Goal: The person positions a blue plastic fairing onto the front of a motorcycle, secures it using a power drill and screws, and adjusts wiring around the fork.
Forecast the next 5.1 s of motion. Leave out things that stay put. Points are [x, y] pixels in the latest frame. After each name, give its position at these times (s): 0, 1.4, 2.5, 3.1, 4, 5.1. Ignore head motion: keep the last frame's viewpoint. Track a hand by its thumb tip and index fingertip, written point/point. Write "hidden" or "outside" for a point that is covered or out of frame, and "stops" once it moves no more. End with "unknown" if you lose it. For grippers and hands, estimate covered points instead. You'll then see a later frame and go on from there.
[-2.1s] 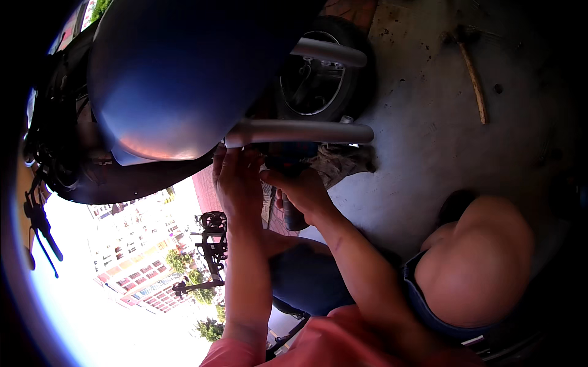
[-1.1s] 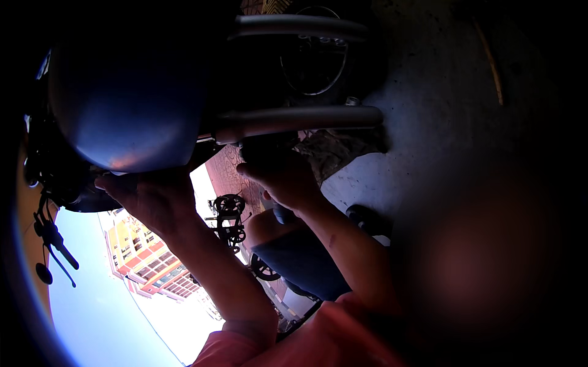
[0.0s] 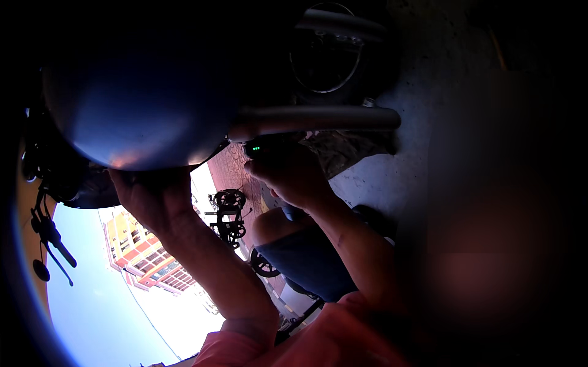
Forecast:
blue plastic fairing: [147, 101] [163, 98] [173, 86] [265, 22] outside [321, 39]
blue and black power drill: [279, 158] [274, 159] [273, 158] [296, 153] [403, 200] [470, 197]
silver front fork: [317, 118] [317, 118] [317, 118] [317, 118] [333, 96] hidden
left hand: [113, 155]/[132, 123] [115, 157]/[129, 129] [108, 158]/[131, 125] [153, 157]/[174, 127] [406, 171]/[412, 139] [385, 131]/[395, 107]
right hand: [248, 165]/[261, 173] [244, 167]/[254, 175] [241, 170]/[251, 167] [266, 157]/[279, 146] [386, 167]/[384, 175] [499, 138]/[480, 139]

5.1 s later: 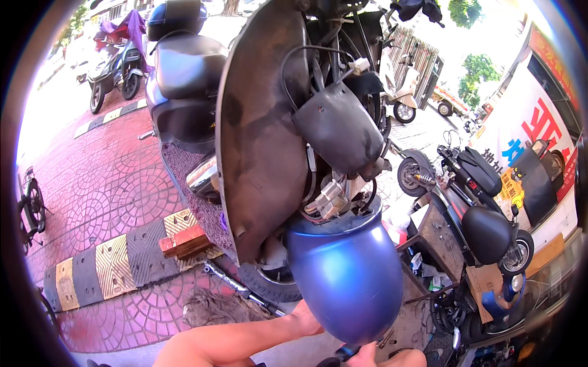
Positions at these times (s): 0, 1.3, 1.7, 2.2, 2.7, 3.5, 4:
blue plastic fairing: [347, 275] [302, 284] [302, 284] [302, 284] [310, 287] [330, 283] [332, 286]
blue and black power drill: [347, 351] [453, 268] [454, 264] [457, 261] hidden hidden hidden
left hand: [331, 317]/[337, 309] [262, 342]/[244, 339] [398, 250]/[394, 234] [371, 240]/[357, 210] [375, 243]/[357, 216] [375, 249]/[366, 220] [376, 244]/[372, 235]
right hand: [368, 327]/[356, 329] [450, 265]/[445, 271] [452, 260]/[447, 264] [454, 257]/[449, 264] [451, 243]/[454, 242] [431, 228]/[433, 227] [413, 203]/[414, 202]

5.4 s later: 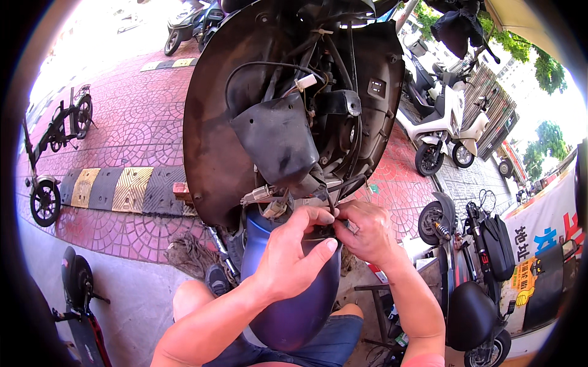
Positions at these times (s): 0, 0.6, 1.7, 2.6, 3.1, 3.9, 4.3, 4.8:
black cable with white connector: [328, 197] [331, 224] stops
left hand: [334, 243]/[329, 217] [293, 244]/[308, 243] [322, 294]/[321, 261] [308, 261]/[305, 235] [307, 261]/[303, 234] [313, 261]/[312, 235] [305, 256]/[305, 234] [305, 254]/[305, 238]
right hand: [337, 222]/[341, 218] [334, 224]/[341, 221] [332, 229]/[337, 223] [328, 228]/[333, 224] [333, 227]/[334, 223] [339, 246]/[334, 224] [333, 242]/[334, 225] [333, 228]/[337, 222]

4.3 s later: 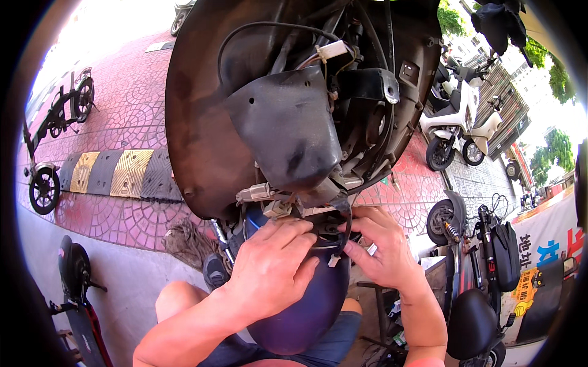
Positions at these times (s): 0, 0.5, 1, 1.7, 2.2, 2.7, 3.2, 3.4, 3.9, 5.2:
blue plastic fairing: [294, 286] [293, 285] [294, 284] [295, 286] [295, 286] [294, 287] [293, 285] [293, 285] [295, 286] [314, 301]
left hand: [311, 262]/[313, 238] [311, 260]/[313, 242] [312, 259]/[313, 242] [330, 261]/[339, 234] [333, 264]/[339, 241] [329, 266]/[338, 241] [330, 270]/[341, 243] [330, 269]/[340, 238] [328, 267]/[333, 218] [318, 253]/[331, 214]
right hand: [344, 246]/[346, 228] [346, 230]/[350, 223] [359, 227]/[356, 221] [362, 220]/[353, 218] [350, 215]/[347, 212] [343, 213]/[343, 208] [343, 213]/[342, 211] [347, 213]/[345, 211] [348, 214]/[350, 215] [328, 196]/[333, 187]

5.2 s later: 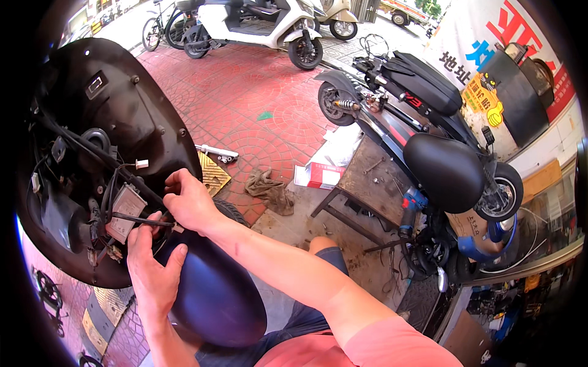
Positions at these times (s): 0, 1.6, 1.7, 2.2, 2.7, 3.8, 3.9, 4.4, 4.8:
blue plastic fairing: [213, 286] [207, 277] stops
left hand: [177, 249]/[156, 216] [166, 239]/[149, 214] [165, 239]/[149, 214] [163, 236]/[149, 212] [166, 243]/[155, 220] [140, 254]/[146, 244] [139, 255]/[146, 245] [115, 256]/[132, 263] [136, 266]/[148, 266]
right hand: [168, 196]/[171, 183] [387, 191]/[389, 186] [387, 192]/[389, 187] [379, 194]/[384, 186] [381, 197]/[387, 187] [379, 202]/[386, 192] [379, 203]/[386, 193] [380, 201]/[387, 190] [387, 186]/[383, 177]

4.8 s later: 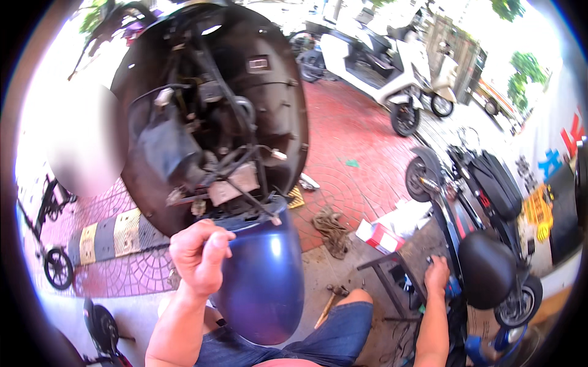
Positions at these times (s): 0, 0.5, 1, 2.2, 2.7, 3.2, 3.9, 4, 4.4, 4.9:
small metal screw: [429, 260] [400, 213] hidden hidden hidden hidden hidden hidden hidden hidden
left hand: [220, 234]/[227, 240] [232, 233]/[231, 237] [234, 237]/[236, 234] [236, 240]/[235, 233] stops
right hand: [433, 265]/[433, 257] [403, 220]/[404, 214] [272, 206]/[267, 199] [269, 213]/[267, 205] [269, 213]/[269, 205] [267, 211]/[270, 204] [263, 208]/[274, 203] stops

